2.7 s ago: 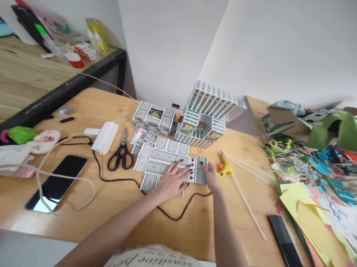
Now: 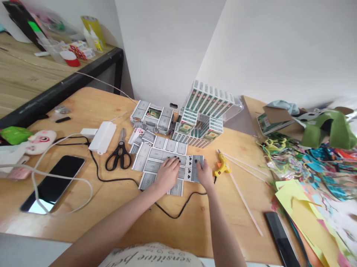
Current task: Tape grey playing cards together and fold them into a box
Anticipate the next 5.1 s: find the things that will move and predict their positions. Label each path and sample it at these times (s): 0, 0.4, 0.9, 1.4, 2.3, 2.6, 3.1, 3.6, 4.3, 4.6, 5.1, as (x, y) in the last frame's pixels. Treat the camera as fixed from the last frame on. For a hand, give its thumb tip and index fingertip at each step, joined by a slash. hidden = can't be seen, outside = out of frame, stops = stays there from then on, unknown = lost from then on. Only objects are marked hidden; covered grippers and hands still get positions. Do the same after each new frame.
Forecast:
right hand: (198, 162)/(198, 164) (196, 162)/(196, 162) (193, 163)/(198, 155) (192, 162)/(197, 151) (192, 162)/(195, 152) (191, 162)/(195, 153) (190, 163)/(194, 154) (190, 164)/(194, 153) (190, 171)/(198, 154) (190, 172)/(198, 154) (190, 167)/(198, 155)

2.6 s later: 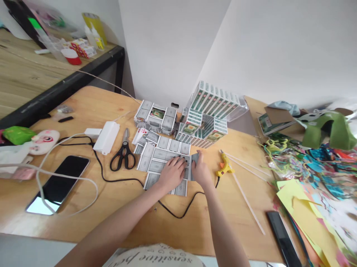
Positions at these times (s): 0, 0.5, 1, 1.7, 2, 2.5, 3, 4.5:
left hand: (185, 171)/(189, 164) (184, 171)/(189, 164) (184, 171)/(189, 164) (184, 170)/(188, 163) (184, 171)/(188, 163) (183, 171)/(188, 163) (183, 172)/(188, 163) (177, 154)/(180, 153)
right hand: (195, 162)/(198, 153) (193, 163)/(197, 154) (194, 164)/(197, 153) (193, 171)/(201, 154) (193, 172)/(201, 154) (194, 167)/(202, 155) (192, 165)/(200, 155) (187, 157)/(184, 148)

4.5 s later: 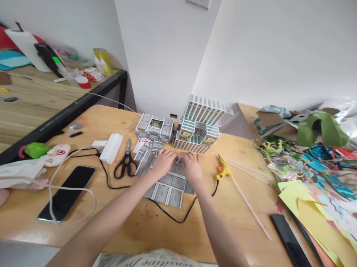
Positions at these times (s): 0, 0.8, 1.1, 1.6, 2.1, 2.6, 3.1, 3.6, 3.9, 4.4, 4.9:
sheet of joined grey playing cards: (170, 177) (167, 179) (168, 178) (167, 179) (168, 175) (168, 176) (168, 177) (173, 175) (173, 174) (173, 170) (173, 169)
left hand: (175, 159)/(178, 158) (175, 175)/(175, 166) (176, 175)/(174, 168) (176, 176)/(174, 168) (142, 157)/(144, 152) (154, 158)/(155, 153) (154, 158)/(159, 153) (163, 168)/(158, 147) (156, 199)/(156, 164) (157, 180)/(155, 163) (156, 172)/(153, 161)
right hand: (185, 162)/(182, 154) (173, 157)/(173, 155) (174, 160)/(172, 157) (167, 157)/(164, 153) (207, 168)/(205, 162) (195, 164)/(193, 159) (188, 163)/(186, 160) (191, 157)/(188, 159) (191, 157)/(189, 160) stops

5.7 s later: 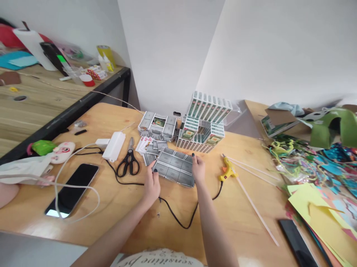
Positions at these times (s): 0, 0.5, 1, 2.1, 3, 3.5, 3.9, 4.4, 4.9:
sheet of joined grey playing cards: (175, 167) (182, 170) (178, 179) (176, 181) (177, 181) (178, 182) (179, 186) stops
small folded grey card piece: (161, 145) (161, 145) (161, 145) (166, 146) (165, 145) (168, 145) (169, 148) (171, 146) (171, 146)
left hand: (155, 172)/(155, 162) (163, 160)/(166, 152) (173, 151)/(179, 149) (159, 151)/(162, 144) (161, 147)/(161, 142) (162, 148)/(164, 135) (163, 152)/(169, 144) (165, 152)/(169, 150) (166, 151)/(169, 147)
right hand: (194, 155)/(189, 160) (205, 165)/(198, 166) (194, 174)/(200, 168) (198, 174)/(201, 158) (198, 174)/(200, 159) (199, 177)/(201, 163) (202, 179)/(203, 165) stops

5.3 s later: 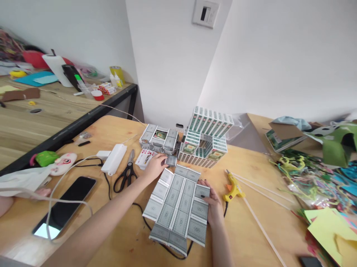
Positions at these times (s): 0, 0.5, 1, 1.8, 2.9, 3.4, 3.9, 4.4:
sheet of joined grey playing cards: (178, 205) (178, 206) (178, 206) (179, 206) (175, 213) (171, 214) (170, 211) (172, 209)
grey-backed spades playing card: hidden (158, 160) (154, 158) (164, 161) (207, 183) (212, 179) (196, 180) (194, 177)
left hand: (167, 165)/(169, 158) (161, 168)/(155, 156) (153, 167)/(149, 151) (162, 160)/(163, 161) (194, 180)/(194, 174) (186, 174)/(187, 174) stops
right hand: (205, 199)/(206, 182) (205, 198)/(206, 182) (205, 198)/(206, 182) (208, 185)/(212, 173) (211, 188)/(211, 186) (219, 185)/(219, 183) (212, 186)/(201, 182) (206, 181)/(197, 179)

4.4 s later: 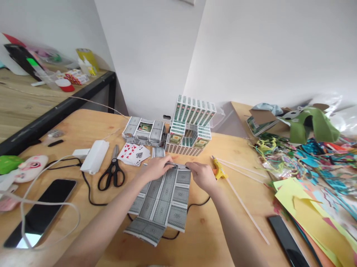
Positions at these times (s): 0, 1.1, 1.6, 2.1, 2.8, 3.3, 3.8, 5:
grey-backed spades playing card: (181, 167) (176, 168) (176, 176) (176, 177) (177, 177) (177, 177) (178, 176) (176, 174)
left hand: (172, 165)/(172, 164) (170, 169)/(168, 167) (167, 177)/(168, 178) (166, 177)/(169, 177) (166, 180)/(172, 175) stops
right hand: (192, 169)/(184, 168) (186, 169)/(177, 168) (187, 182)/(179, 173) (188, 178)/(185, 175) (180, 177)/(182, 171) (180, 177)/(181, 171) (177, 180)/(186, 171) (177, 181)/(174, 178)

